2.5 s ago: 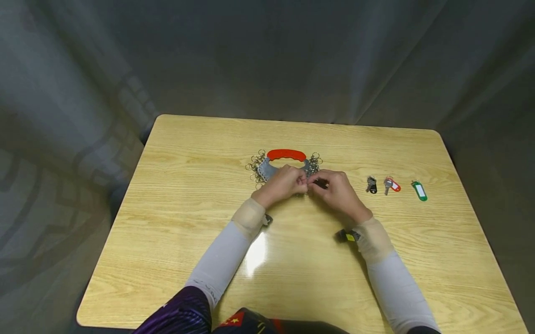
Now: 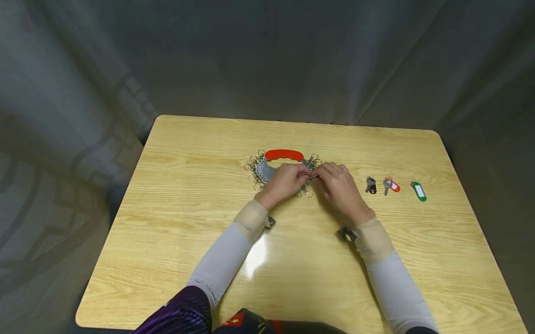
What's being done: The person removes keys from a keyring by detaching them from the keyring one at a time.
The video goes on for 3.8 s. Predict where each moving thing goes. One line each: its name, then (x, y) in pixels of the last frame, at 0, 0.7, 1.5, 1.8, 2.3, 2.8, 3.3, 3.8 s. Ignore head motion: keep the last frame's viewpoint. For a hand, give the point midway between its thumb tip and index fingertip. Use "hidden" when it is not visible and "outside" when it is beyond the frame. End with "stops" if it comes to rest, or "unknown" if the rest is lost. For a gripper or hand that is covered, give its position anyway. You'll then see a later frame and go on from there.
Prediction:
right hand: (319, 176) (318, 176) (316, 175) (316, 175) (316, 175) (313, 178) (308, 182) (312, 182)

